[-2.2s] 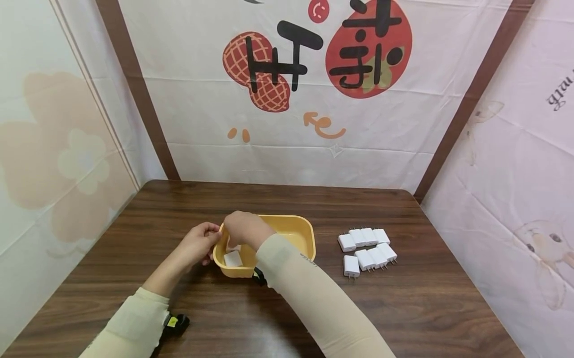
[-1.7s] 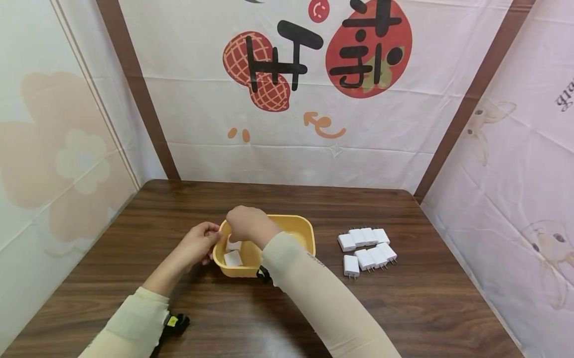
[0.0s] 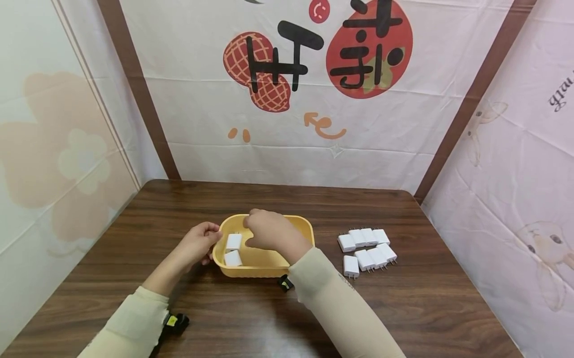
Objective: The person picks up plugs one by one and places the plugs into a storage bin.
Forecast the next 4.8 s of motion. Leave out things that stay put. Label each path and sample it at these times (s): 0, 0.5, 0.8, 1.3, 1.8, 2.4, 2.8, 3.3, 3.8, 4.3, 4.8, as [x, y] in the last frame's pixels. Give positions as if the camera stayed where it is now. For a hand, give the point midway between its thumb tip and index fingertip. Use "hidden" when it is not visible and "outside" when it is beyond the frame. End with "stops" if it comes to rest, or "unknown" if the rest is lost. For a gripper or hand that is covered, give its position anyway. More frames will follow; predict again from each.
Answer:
right hand: [236, 239] [245, 240] [248, 240] [253, 240] [258, 240] [264, 241] [266, 241] [269, 240] [285, 227] [302, 222] [321, 225]

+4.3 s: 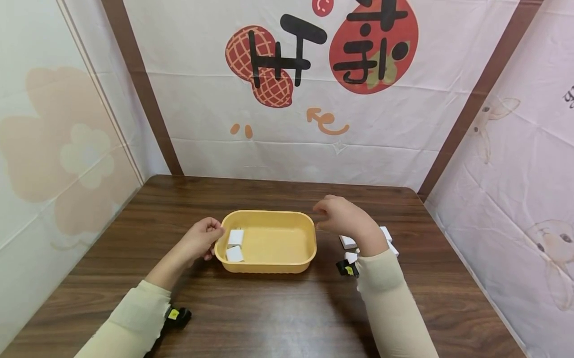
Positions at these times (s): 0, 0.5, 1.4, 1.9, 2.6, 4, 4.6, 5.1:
white plug: [348, 243] [348, 243] [348, 243] [346, 239] [345, 239] [326, 223] [311, 218] [299, 218]
right hand: [304, 219] [323, 221] [334, 237] [334, 240] [333, 240] [315, 224] [300, 222] [289, 221]

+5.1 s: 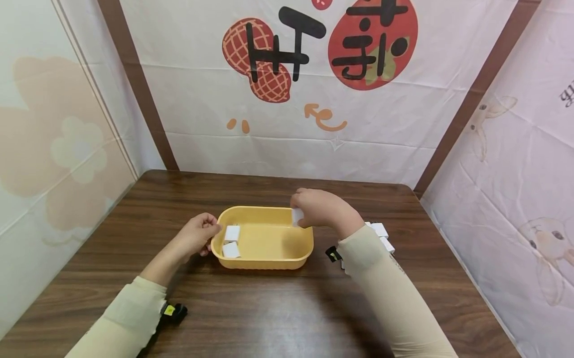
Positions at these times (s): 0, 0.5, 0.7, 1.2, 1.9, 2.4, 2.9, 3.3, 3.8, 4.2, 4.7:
white plug: [297, 216] [281, 217] [276, 218] [270, 219] [261, 223] [255, 228] [250, 231] [247, 232] [246, 235] stops
right hand: [287, 218] [269, 219] [265, 219] [258, 220] [250, 224] [244, 229] [242, 231] [241, 232] [239, 234] stops

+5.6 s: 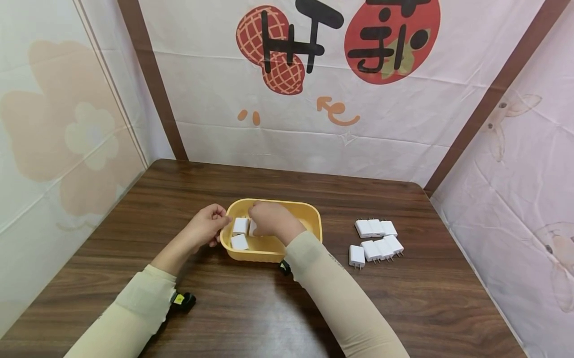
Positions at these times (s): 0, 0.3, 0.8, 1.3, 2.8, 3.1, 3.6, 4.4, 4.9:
right hand: [244, 227] [243, 226] [248, 224] [251, 225] [283, 235] [285, 238] [289, 245] [311, 252] [320, 255]

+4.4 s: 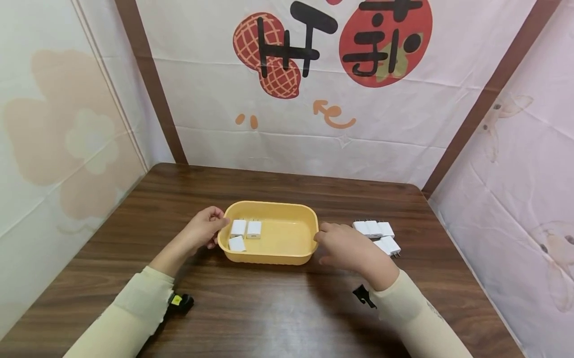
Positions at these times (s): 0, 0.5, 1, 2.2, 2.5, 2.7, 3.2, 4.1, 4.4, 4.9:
white plug: hidden hidden hidden [351, 261] [350, 261] [350, 261] [350, 260] [345, 252] [343, 251] [341, 247]
right hand: [307, 253] [316, 256] [333, 258] [342, 252] [344, 253] [344, 254] [346, 258] [337, 255] [335, 254] [331, 248]

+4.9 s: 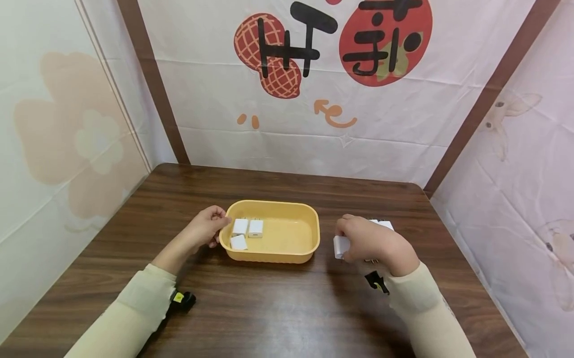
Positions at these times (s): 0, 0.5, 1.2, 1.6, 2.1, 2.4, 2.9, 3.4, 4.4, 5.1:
white plug: [341, 247] [332, 237] [316, 232] [305, 233] [290, 231] [285, 230] [278, 233] [272, 237] [258, 239] [253, 241]
right hand: [331, 247] [321, 239] [304, 234] [293, 236] [280, 233] [275, 233] [269, 236] [262, 238] [249, 242] [245, 244]

